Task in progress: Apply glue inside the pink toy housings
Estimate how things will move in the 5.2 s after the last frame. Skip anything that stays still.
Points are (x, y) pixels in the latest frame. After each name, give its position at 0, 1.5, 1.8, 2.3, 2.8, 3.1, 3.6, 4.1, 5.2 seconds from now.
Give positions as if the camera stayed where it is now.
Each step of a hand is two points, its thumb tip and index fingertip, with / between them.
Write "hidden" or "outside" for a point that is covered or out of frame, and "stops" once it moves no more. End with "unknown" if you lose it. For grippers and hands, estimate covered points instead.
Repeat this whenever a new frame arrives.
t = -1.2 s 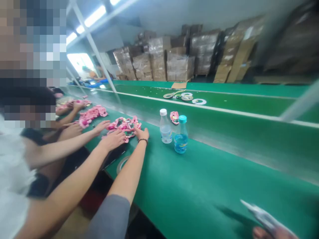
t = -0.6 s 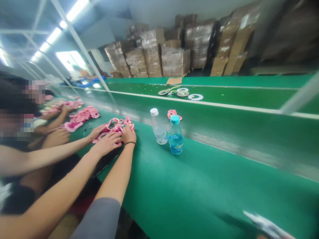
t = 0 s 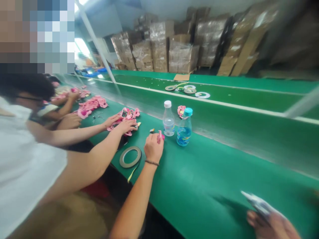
silver glue tube: (260, 205) (218, 159) (203, 162) (205, 166) (262, 201) (257, 200) (254, 200) (254, 201) (257, 203)
pink toy housing with circuit board: (160, 137) (208, 190) (212, 195) (222, 199) (224, 193) (225, 194) (228, 193) stops
left hand: (161, 137)/(161, 136) (191, 175)/(204, 182) (197, 178)/(216, 182) (211, 179)/(229, 185) (213, 177)/(226, 178) (215, 180)/(222, 174) (220, 182)/(223, 177) (223, 183)/(222, 177) (224, 186)/(221, 176)
right hand: (271, 211)/(263, 205) (232, 159)/(226, 159) (211, 155)/(209, 160) (211, 160)/(210, 164) (278, 209)/(270, 205) (270, 205)/(265, 204) (268, 207)/(264, 206) (263, 209)/(262, 205) (267, 212)/(263, 204)

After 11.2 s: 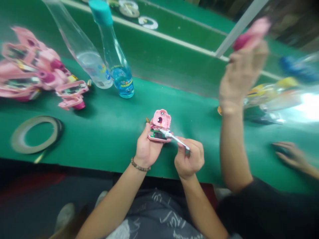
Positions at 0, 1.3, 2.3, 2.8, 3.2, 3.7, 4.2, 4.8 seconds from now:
silver glue tube: hidden (177, 139) (181, 137) (175, 137) (170, 137) (187, 140) (185, 141) (180, 140)

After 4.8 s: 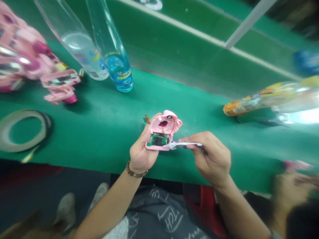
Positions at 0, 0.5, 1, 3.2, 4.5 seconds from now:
silver glue tube: (183, 145) (206, 148) (207, 125) (181, 124) (161, 132)
pink toy housing with circuit board: (163, 131) (166, 135) (194, 108) (238, 83) (238, 83)
pink toy housing with circuit board: (61, 86) (61, 86) (61, 86) (56, 80) (151, 140)
left hand: (149, 128)/(159, 115) (149, 126)/(161, 116) (166, 94)/(176, 95) (78, 97)/(51, 82) (143, 130)/(144, 121)
right hand: (188, 143)/(185, 145) (212, 150)/(213, 150) (217, 124)/(212, 124) (187, 123)/(186, 121) (171, 129)/(168, 130)

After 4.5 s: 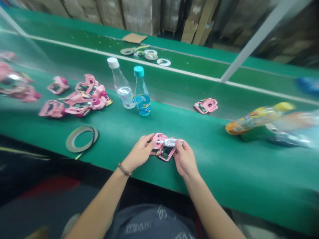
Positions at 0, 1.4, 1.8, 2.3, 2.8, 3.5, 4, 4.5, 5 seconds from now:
silver glue tube: (170, 142) (180, 138) (185, 142) (180, 137) (178, 136) (189, 135) (191, 146) (186, 149) (183, 148)
pink toy housing with circuit board: (163, 147) (167, 145) (167, 145) (169, 144) (170, 143) stops
left hand: (157, 140)/(158, 135) (159, 132)/(165, 131) (159, 129)/(169, 131) (162, 128)/(171, 130) (162, 129)/(170, 130) (163, 128)/(172, 130) (167, 145)/(165, 129) (169, 143)/(167, 126) (168, 143)/(167, 128)
right hand: (177, 139)/(176, 141) (187, 140)/(185, 139) (191, 143)/(191, 143) (184, 137)/(183, 136) (183, 137)/(181, 136) (196, 134)/(195, 135) (197, 148)/(196, 146) (189, 152)/(188, 147) (187, 153)/(185, 147)

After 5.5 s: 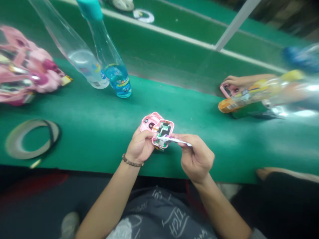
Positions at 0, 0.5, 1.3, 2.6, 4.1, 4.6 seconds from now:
silver glue tube: (174, 140) (190, 132) (179, 129) (184, 131) (183, 140) (180, 139)
left hand: (157, 133)/(155, 114) (156, 132)/(156, 115) (158, 132)/(154, 112) (162, 133)/(155, 116) (163, 136)/(156, 117) (162, 136)/(157, 117)
right hand: (179, 144)/(177, 140) (195, 135)/(195, 131) (184, 132)/(182, 127) (189, 132)/(186, 128) (186, 141)/(183, 139) (184, 141)/(180, 137)

